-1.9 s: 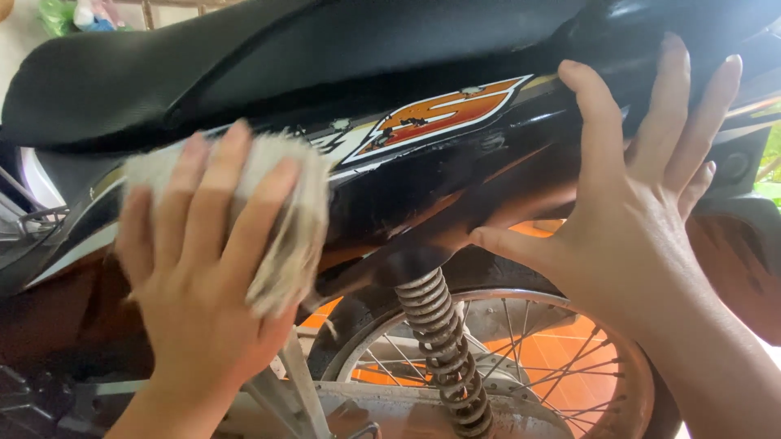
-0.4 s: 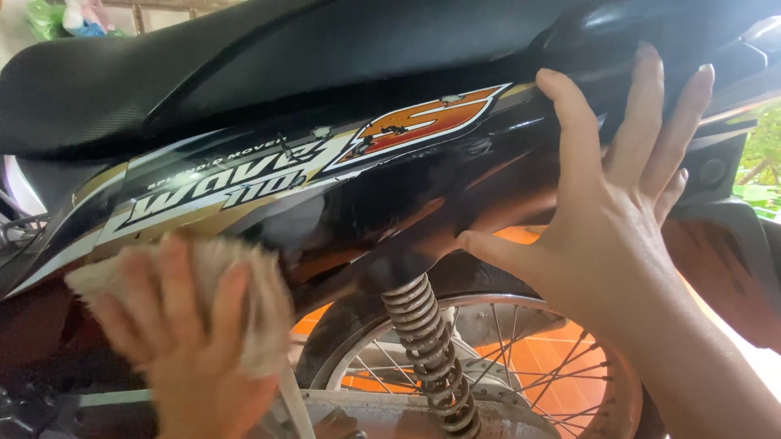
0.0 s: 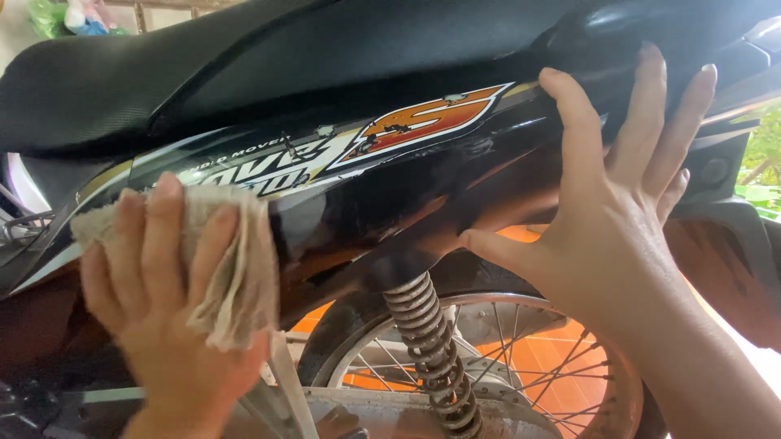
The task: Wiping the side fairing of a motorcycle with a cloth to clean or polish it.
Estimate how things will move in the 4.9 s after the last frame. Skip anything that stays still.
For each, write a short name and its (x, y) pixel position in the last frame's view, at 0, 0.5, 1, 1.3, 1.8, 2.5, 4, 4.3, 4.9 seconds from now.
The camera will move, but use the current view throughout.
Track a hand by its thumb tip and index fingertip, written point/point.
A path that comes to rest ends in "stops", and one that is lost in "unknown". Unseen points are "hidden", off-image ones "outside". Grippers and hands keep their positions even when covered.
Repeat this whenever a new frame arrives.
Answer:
folded beige cloth: (189, 250) (213, 230) (275, 244) (197, 291) (224, 234) (146, 270) (218, 303) (211, 306) (263, 273)
left hand: (266, 250)/(241, 207) (288, 246)/(267, 188) (343, 307)/(325, 212) (288, 316)/(264, 257) (284, 270)/(268, 207) (193, 251)/(161, 222) (313, 328)/(289, 275) (293, 308)/(282, 272) (335, 307)/(328, 246)

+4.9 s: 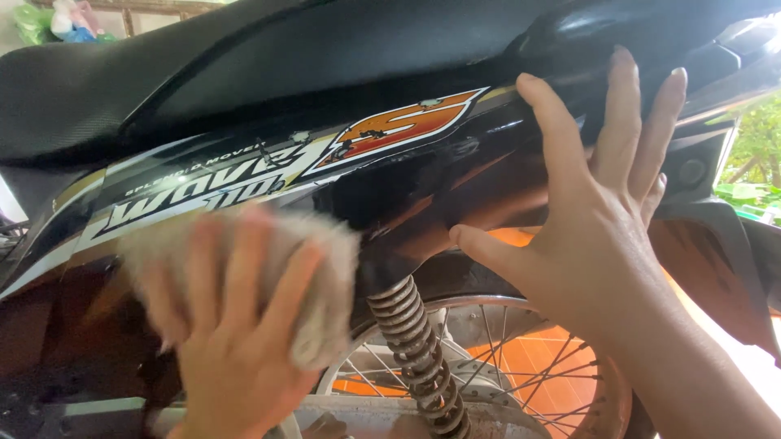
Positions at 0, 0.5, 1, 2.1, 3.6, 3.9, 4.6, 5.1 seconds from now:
folded beige cloth: (246, 278) (304, 246) (271, 256) (246, 261) (205, 292) (252, 197) (415, 220) (380, 254)
left hand: (320, 312)/(312, 250) (368, 313)/(368, 223) (353, 313)/(341, 226) (316, 269)/(308, 209) (291, 324)/(285, 263) (307, 242)/(299, 148) (370, 151)/(383, 143) (349, 166)/(354, 210)
right hand: (454, 239)/(516, 86) (465, 239)/(520, 88) (462, 238)/(521, 86) (462, 238)/(518, 89) (475, 210)/(558, 69) (472, 164)/(456, 144) (497, 146)/(434, 169) (388, 229)/(363, 194)

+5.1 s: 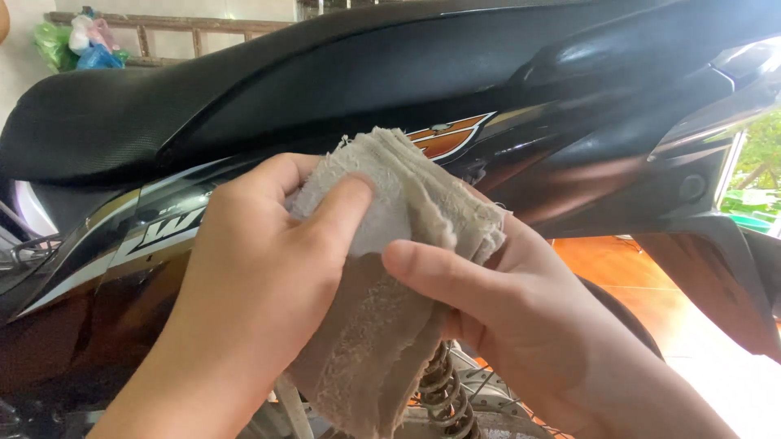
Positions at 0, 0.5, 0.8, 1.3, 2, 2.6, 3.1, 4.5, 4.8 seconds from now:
folded beige cloth: (390, 268) (401, 269) (386, 269) (658, 138) (501, 171) (636, 182) (689, 146) (488, 229) (578, 166)
left hand: (361, 186)/(366, 227) (375, 185)/(384, 211) (350, 180)/(359, 208) (194, 220)/(172, 176) (195, 229)/(178, 182) stops
right hand: (398, 244)/(373, 210) (421, 254)/(370, 217) (420, 203)/(380, 204) (507, 153)/(617, 104) (438, 245)/(449, 156) (583, 196)/(638, 129) (602, 170)/(623, 154) (412, 248)/(503, 179) (487, 239)/(491, 234)

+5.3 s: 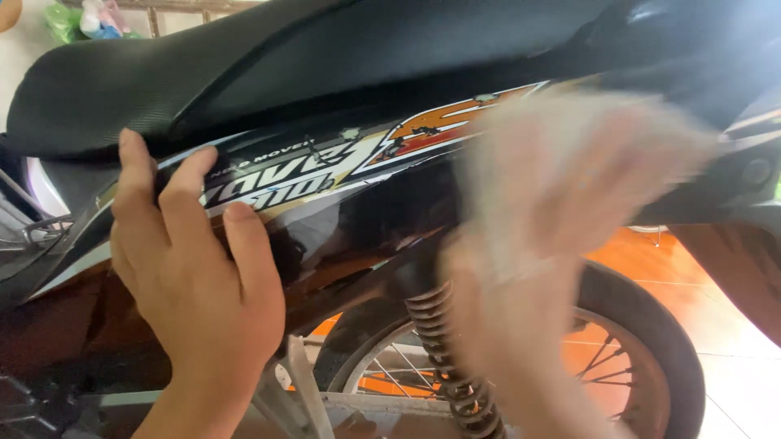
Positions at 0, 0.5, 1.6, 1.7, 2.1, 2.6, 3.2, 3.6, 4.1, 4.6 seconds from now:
folded beige cloth: (583, 171) (529, 223) (697, 149) (593, 190) (625, 178) (753, 132) (641, 134) (651, 127) (544, 154) (569, 167)
right hand: (487, 257)/(488, 224) (486, 270)/(487, 201) (605, 171)/(670, 137) (518, 207)/(632, 149) (551, 193)/(660, 142) (677, 140)/(716, 158) (549, 186)/(599, 111) (553, 179)/(548, 84) (499, 217)/(524, 150) (536, 195)/(535, 144)

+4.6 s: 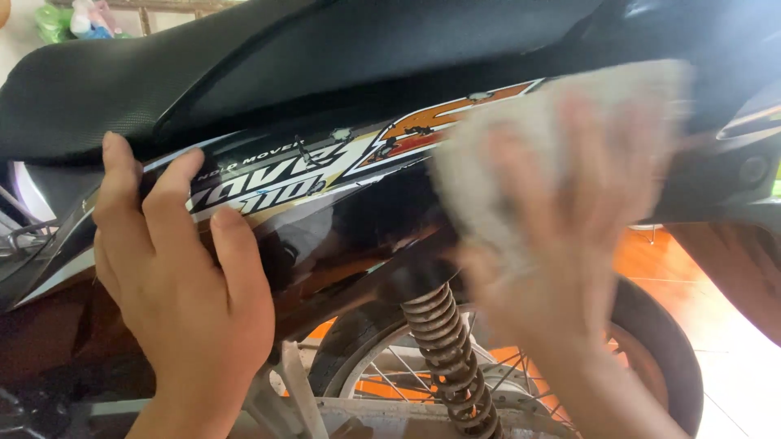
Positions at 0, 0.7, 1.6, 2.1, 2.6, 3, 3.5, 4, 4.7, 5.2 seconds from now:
folded beige cloth: (561, 165) (530, 188) (578, 186) (677, 157) (548, 204) (611, 181) (546, 196) (626, 170) (485, 185) (466, 170)
right hand: (528, 194)/(526, 141) (492, 232)/(482, 134) (504, 244)/(517, 168) (576, 221)/(574, 175) (569, 225)/(591, 192) (514, 221)/(615, 158) (452, 234)/(530, 149) (546, 210)/(634, 115) (441, 255)/(481, 117) (428, 266)/(394, 158)

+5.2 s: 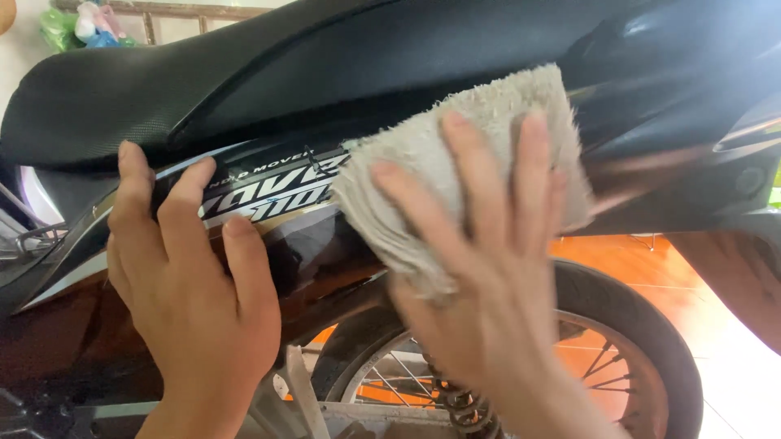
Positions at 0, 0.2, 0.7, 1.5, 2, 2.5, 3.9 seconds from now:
folded beige cloth: (464, 177) (665, 126) (621, 141) (326, 115) (184, 248) (201, 264) (183, 294)
left hand: (225, 222)/(205, 169) (227, 222)/(205, 169) (226, 224)/(206, 170) (299, 98)/(320, 48) (259, 280)/(233, 204) (277, 295)/(260, 237) (254, 314)/(228, 259)
right hand: (428, 269)/(395, 164) (578, 199)/(589, 87) (529, 233)/(540, 102) (550, 88)/outside (489, 233)/(559, 105) (462, 261)/(551, 100) (451, 265)/(551, 95)

